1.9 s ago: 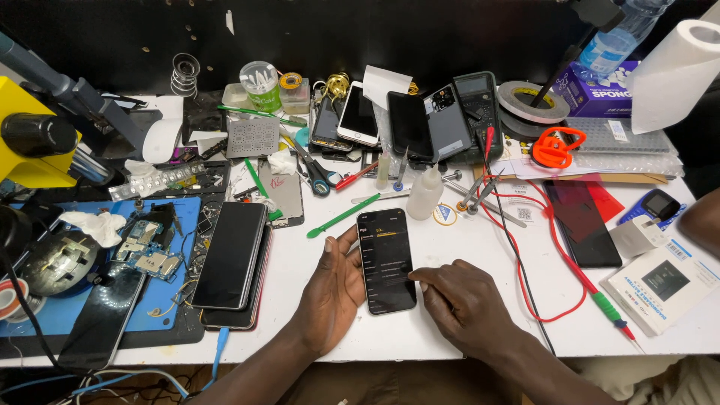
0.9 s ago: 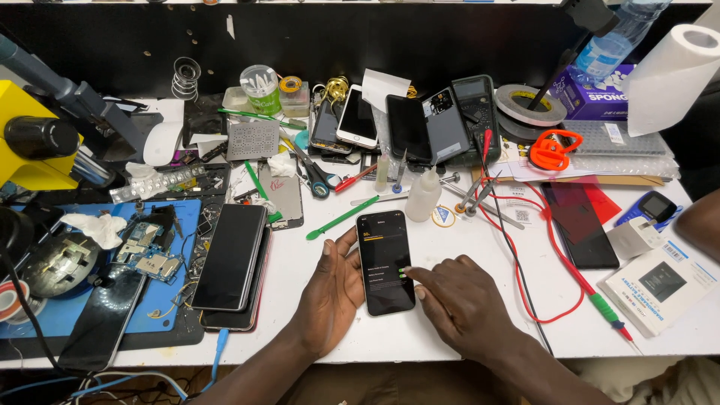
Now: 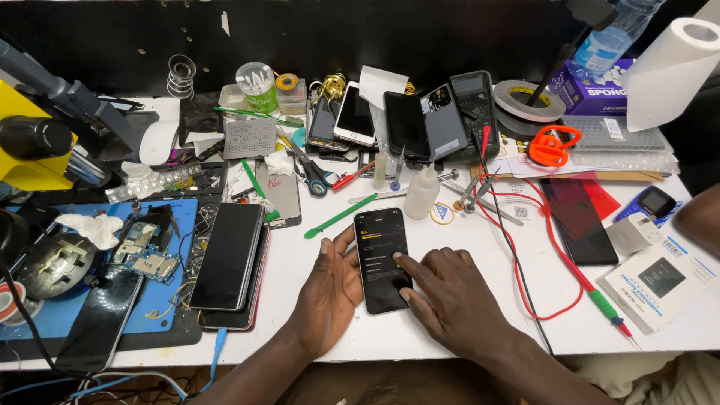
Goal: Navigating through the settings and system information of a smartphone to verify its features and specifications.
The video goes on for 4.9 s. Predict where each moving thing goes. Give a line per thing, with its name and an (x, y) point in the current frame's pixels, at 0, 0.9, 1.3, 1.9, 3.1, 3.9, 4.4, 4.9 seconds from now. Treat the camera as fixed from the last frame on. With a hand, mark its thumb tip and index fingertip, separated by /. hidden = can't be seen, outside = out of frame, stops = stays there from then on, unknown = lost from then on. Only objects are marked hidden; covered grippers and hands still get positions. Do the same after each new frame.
right hand: (405, 291)/(396, 257) (413, 294)/(417, 301) (409, 297)/(410, 301) (410, 295)/(423, 307) (412, 294)/(431, 308) (412, 295)/(431, 309) (411, 295)/(432, 309) (419, 289)/(429, 299)

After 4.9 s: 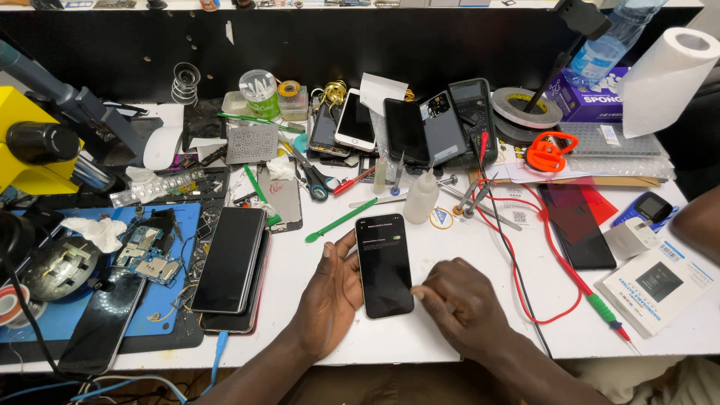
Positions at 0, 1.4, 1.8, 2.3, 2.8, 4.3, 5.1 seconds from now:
black-screened iPhone with silver edges: (385, 266) (378, 274) (400, 283) (408, 293) (408, 294) (389, 295) (394, 286)
left hand: (326, 245)/(370, 223) (352, 244)/(367, 249) (377, 249)/(382, 222) (252, 251)/(217, 222) (263, 250)/(227, 209) (360, 264)/(371, 246) (369, 277)/(372, 228)
right hand: (418, 292)/(429, 302) (415, 290)/(414, 281) (420, 288)/(385, 264) (414, 302)/(393, 268) (411, 312)/(391, 270) (397, 338)/(377, 285) (405, 322)/(387, 279)

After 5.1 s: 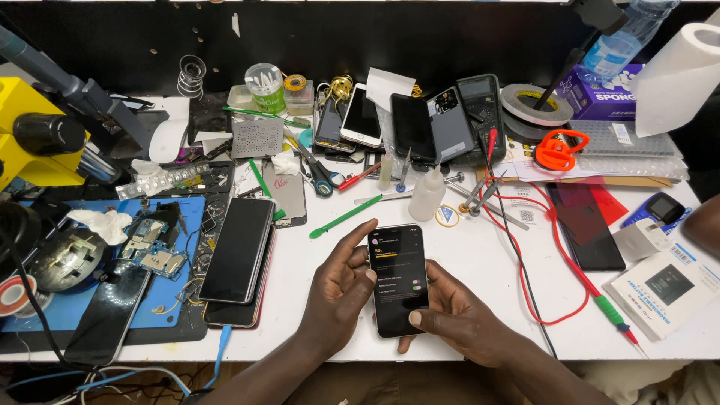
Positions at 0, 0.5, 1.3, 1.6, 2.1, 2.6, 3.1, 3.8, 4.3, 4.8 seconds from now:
left hand: (373, 271)/(377, 221) (375, 271)/(376, 223) (358, 262)/(371, 233) (362, 264)/(372, 229) (373, 251)/(365, 241) (370, 259)/(385, 237) (376, 267)/(384, 234) (365, 134)/(380, 135) (445, 126)/(445, 134) (416, 128)/(427, 113)
right hand: (409, 317)/(390, 274) (408, 319)/(389, 269) (407, 325)/(386, 279) (407, 323)/(386, 274) (401, 337)/(381, 284) (408, 315)/(390, 263) (411, 310)/(396, 258) (414, 319)/(391, 264) stops

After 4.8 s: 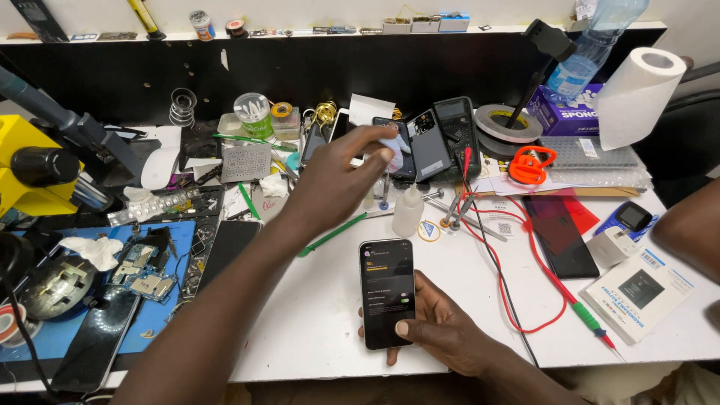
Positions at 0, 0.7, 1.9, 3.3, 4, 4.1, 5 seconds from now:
black-screened iPhone with silver edges: (388, 294) (378, 290) (370, 295) (369, 285) stops
left hand: (386, 151)/(398, 137) (355, 260)/(371, 274) (343, 258)/(355, 281) (340, 266)/(366, 246) (341, 267)/(364, 245) (340, 268)/(353, 246) (343, 266)/(366, 247)
right hand: (396, 327)/(376, 279) (386, 330)/(372, 284) (385, 340)/(368, 291) (383, 312)/(388, 284) (400, 300)/(392, 289) (401, 299)/(391, 287) (391, 318)/(382, 307)

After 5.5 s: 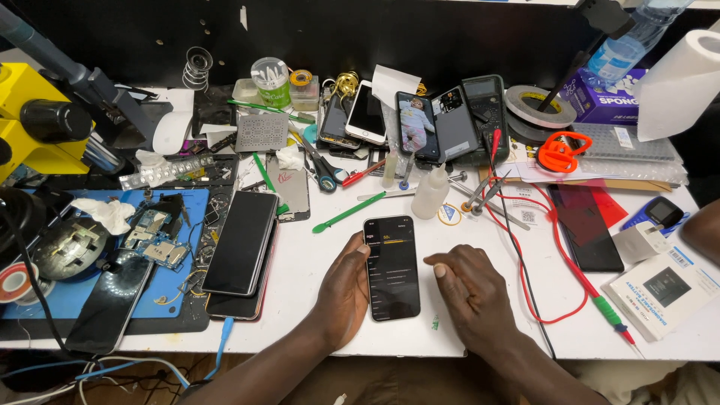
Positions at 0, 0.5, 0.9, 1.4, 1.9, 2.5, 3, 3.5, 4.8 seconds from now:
right hand: (440, 268)/(425, 264) (431, 275)/(422, 268) (424, 282)/(409, 263) (451, 268)/(440, 257) (439, 270)/(430, 250) (430, 272)/(424, 250) (421, 275)/(419, 259) stops

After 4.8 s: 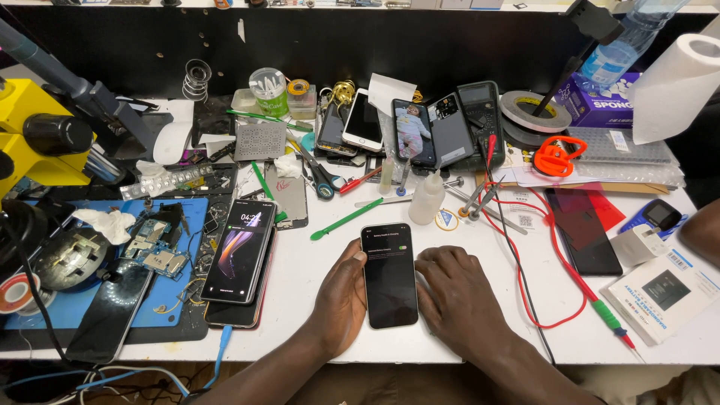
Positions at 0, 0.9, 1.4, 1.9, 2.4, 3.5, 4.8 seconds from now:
left hand: (359, 255)/(372, 233) (360, 254)/(381, 232) (360, 253)/(383, 232) (362, 255)/(384, 233) (363, 253)/(387, 234) (362, 254)/(383, 234) (360, 255)/(374, 232)

